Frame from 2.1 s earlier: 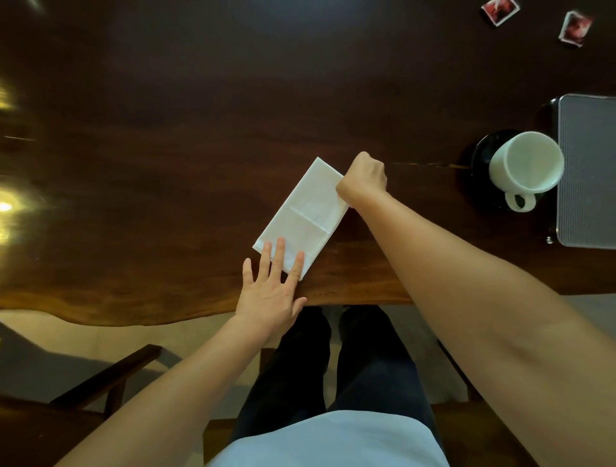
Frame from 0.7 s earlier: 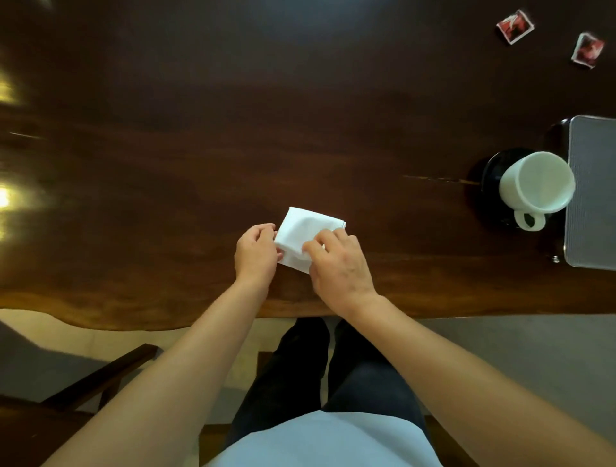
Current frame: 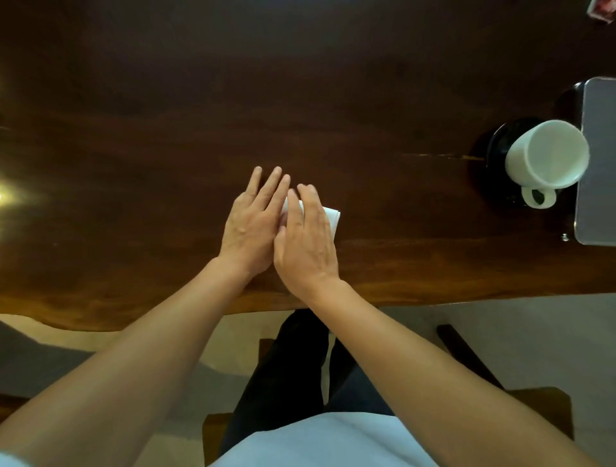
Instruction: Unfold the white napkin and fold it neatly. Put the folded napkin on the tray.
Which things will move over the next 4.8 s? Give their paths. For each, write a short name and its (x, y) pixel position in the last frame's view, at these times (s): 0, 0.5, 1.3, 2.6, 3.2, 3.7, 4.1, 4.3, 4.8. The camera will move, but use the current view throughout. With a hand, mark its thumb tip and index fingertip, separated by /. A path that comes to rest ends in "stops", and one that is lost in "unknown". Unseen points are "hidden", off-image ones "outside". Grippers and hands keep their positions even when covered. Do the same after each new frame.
white napkin: (310, 229) (307, 227) (312, 239) (306, 248) (373, 220) (560, 154) outside outside outside
left hand: (287, 218)/(285, 180) (291, 219)/(286, 183) (303, 227)/(297, 186) (299, 240)/(290, 225) (353, 154)/(354, 198) (566, 66)/(539, 144) outside outside outside
right hand: (285, 224)/(294, 192) (288, 225)/(314, 193) (305, 255)/(333, 213) (317, 235)/(328, 221) (428, 169)/(412, 180) outside/(615, 138) outside outside outside

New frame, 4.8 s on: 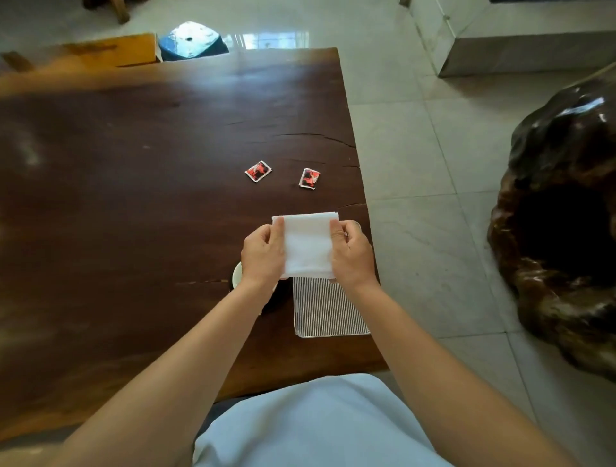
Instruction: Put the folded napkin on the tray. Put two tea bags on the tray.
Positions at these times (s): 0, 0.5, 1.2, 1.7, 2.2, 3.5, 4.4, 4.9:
white napkin: (307, 246) (329, 253) (328, 241) stops
red and black tea bag: (258, 171) (258, 171) (258, 171) (258, 171) (258, 171) (260, 169) (269, 186) (288, 217)
red and black tea bag: (309, 178) (309, 178) (309, 178) (309, 178) (309, 178) (309, 178) (317, 192) (319, 204)
left hand: (278, 216)/(284, 246) (319, 266)/(318, 258) (316, 256)/(306, 247) (314, 257)/(303, 245) (296, 250)/(291, 243) (258, 175)/(251, 164) (269, 185)/(268, 186) (294, 216)/(293, 216)
right hand: (334, 218)/(330, 235) (347, 259)/(345, 256) (347, 252)/(352, 244) (348, 253)/(351, 244) (374, 251)/(364, 246) (305, 179)/(319, 169) (310, 194)/(315, 189) (315, 215)/(317, 203)

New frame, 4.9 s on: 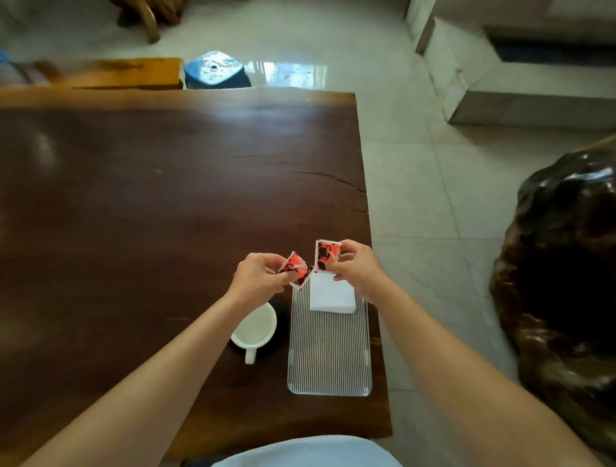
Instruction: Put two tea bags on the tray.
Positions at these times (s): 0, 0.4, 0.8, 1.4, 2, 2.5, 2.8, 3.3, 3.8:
red and black tea bag: (295, 270) (298, 298) (308, 314) (322, 336) (315, 350) (319, 342) stops
red and black tea bag: (327, 255) (310, 285) (335, 319) (336, 337) (350, 350) stops
left hand: (302, 269)/(300, 269) (302, 291)/(289, 295) (330, 319)/(330, 322) (329, 336)/(327, 330) (314, 354)/(312, 337) (317, 345)/(313, 324) (318, 352)/(320, 328) (317, 357)/(319, 329) (321, 359)/(318, 329)
right hand: (323, 266)/(325, 254) (308, 296)/(293, 287) (307, 336)/(311, 315) (341, 334)/(339, 331) (349, 356)/(352, 346) (347, 349)/(354, 336) (354, 349)/(352, 336) (347, 358)/(348, 341) (346, 359)/(351, 343)

